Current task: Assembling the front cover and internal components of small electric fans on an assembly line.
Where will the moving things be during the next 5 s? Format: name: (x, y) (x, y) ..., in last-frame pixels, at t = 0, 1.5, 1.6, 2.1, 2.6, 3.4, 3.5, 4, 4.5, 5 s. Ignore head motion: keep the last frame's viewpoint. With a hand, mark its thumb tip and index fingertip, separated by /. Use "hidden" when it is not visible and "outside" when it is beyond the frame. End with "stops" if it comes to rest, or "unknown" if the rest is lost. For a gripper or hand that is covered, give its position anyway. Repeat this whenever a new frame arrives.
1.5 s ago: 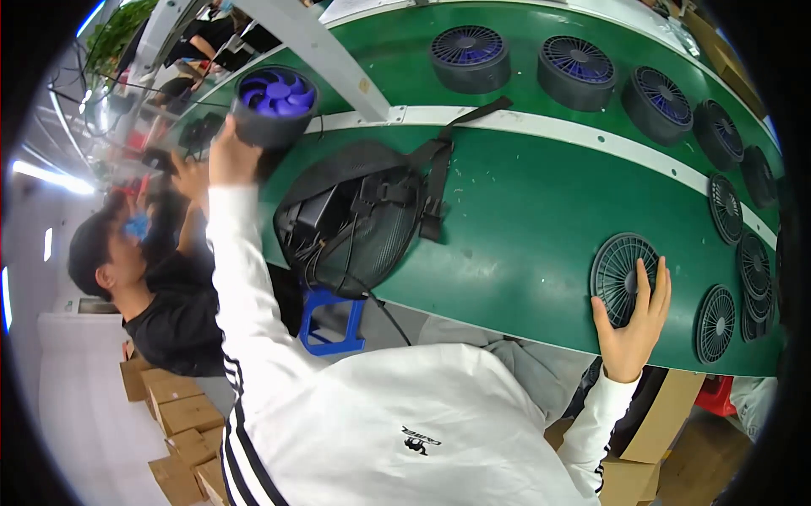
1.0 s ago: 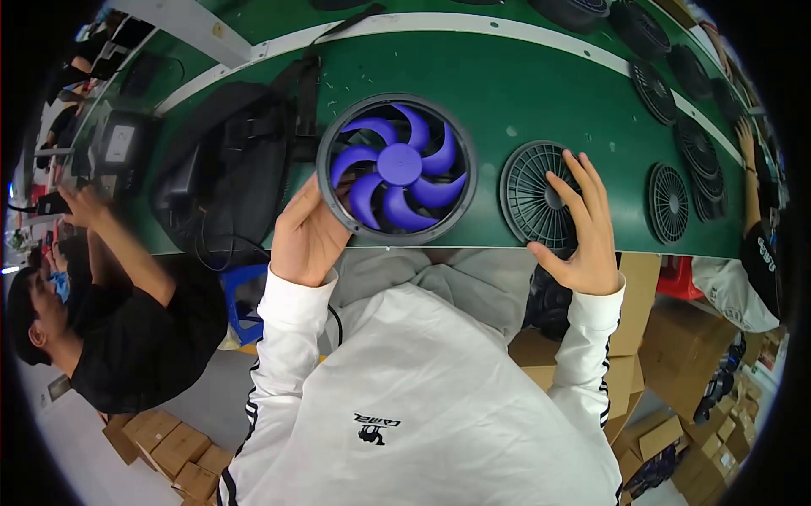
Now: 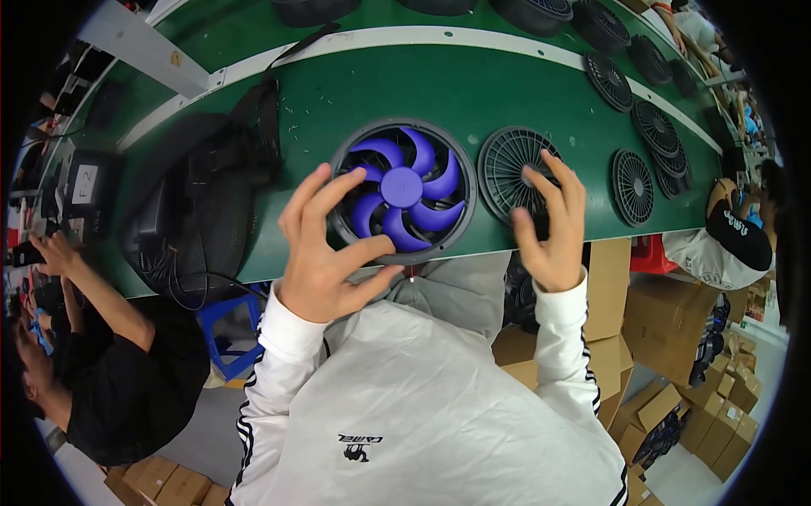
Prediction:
black fan body with purple blades: (402, 191) (424, 191) (426, 191) (438, 196) (434, 197) (371, 108) (286, 16) (276, 11) stops
round black fan grille: (520, 176) (540, 151) (459, 172) (451, 190) (443, 192) (384, 95) (288, 0) outside stops
black fan body with purple blades: hidden hidden hidden hidden hidden (114, 88) (114, 88) (114, 88) (107, 101) (89, 149)
round black fan grille: (632, 187) (632, 187) (632, 187) (632, 187) (632, 187) (529, 168) (509, 170) stops
left hand: (384, 266)/(380, 236) (427, 269)/(350, 152) (429, 268)/(350, 150) (434, 263)/(360, 151) (443, 261)/(371, 161) (387, 185)/(310, 101) (324, 51)/(234, 32) (194, 59)/(181, 48) (139, 86)/(128, 79) (57, 195)/(61, 172)
right hand: (527, 223)/(522, 175) (504, 193)/(549, 105) (445, 234)/(469, 112) (419, 259)/(422, 156) (405, 253)/(405, 156) (508, 183)/(536, 133) (483, 193)/(508, 135) (477, 197)/(506, 140) (472, 201)/(505, 147) (476, 197)/(508, 141)

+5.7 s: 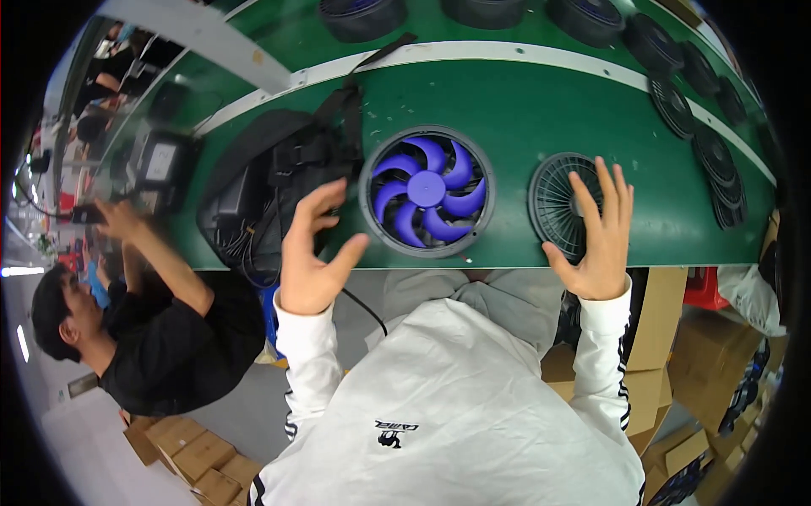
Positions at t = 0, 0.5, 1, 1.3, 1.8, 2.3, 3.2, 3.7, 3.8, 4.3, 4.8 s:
black fan body with purple blades: (427, 192) (458, 187) (473, 187) (470, 189) (469, 194) (491, 190) (334, 17) stops
round black fan grille: (569, 206) (579, 197) (582, 189) (504, 170) (463, 188) (487, 186) (327, 6) stops
black fan body with purple blades: hidden hidden hidden hidden hidden hidden (159, 95) (172, 89) (171, 90) (175, 89) (387, 176)
round black fan grille: (713, 154) (713, 154) (713, 154) (713, 154) (713, 154) (713, 154) (690, 163) (641, 151) (642, 158) (640, 147) (628, 150)
left hand: (374, 245)/(339, 178) (454, 264)/(396, 165) (462, 265)/(416, 178) (479, 258)/(405, 151) (488, 259)/(415, 151) (479, 255)/(437, 159) (372, 50)/(318, 23) (165, 74)/(159, 71) (181, 90)/(174, 88) (159, 86)/(160, 91) (294, 205)/(314, 173)
right hand: (552, 239)/(570, 176) (573, 245)/(581, 183) (569, 226)/(592, 151) (493, 235)/(519, 115) (478, 255)/(451, 153) (538, 177)/(561, 95) (680, 174)/(703, 174) (627, 165)/(649, 138) (623, 177)/(647, 142) (619, 162)/(648, 130) (605, 164)/(644, 134)

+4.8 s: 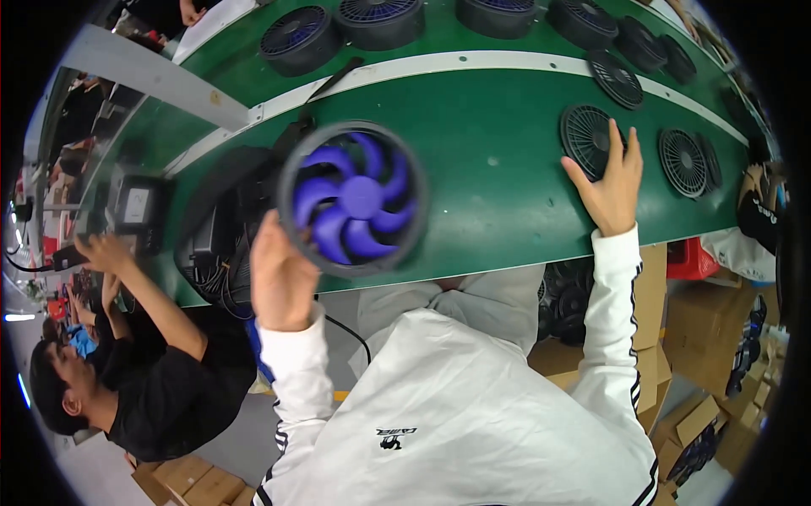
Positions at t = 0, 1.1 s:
black fan body with purple blades: (355, 199) (455, 210)
round black fan grille: (590, 142) (560, 190)
left hand: (269, 236)/(285, 203) (411, 272)/(410, 253)
right hand: (569, 158)/(604, 123) (571, 239)/(554, 187)

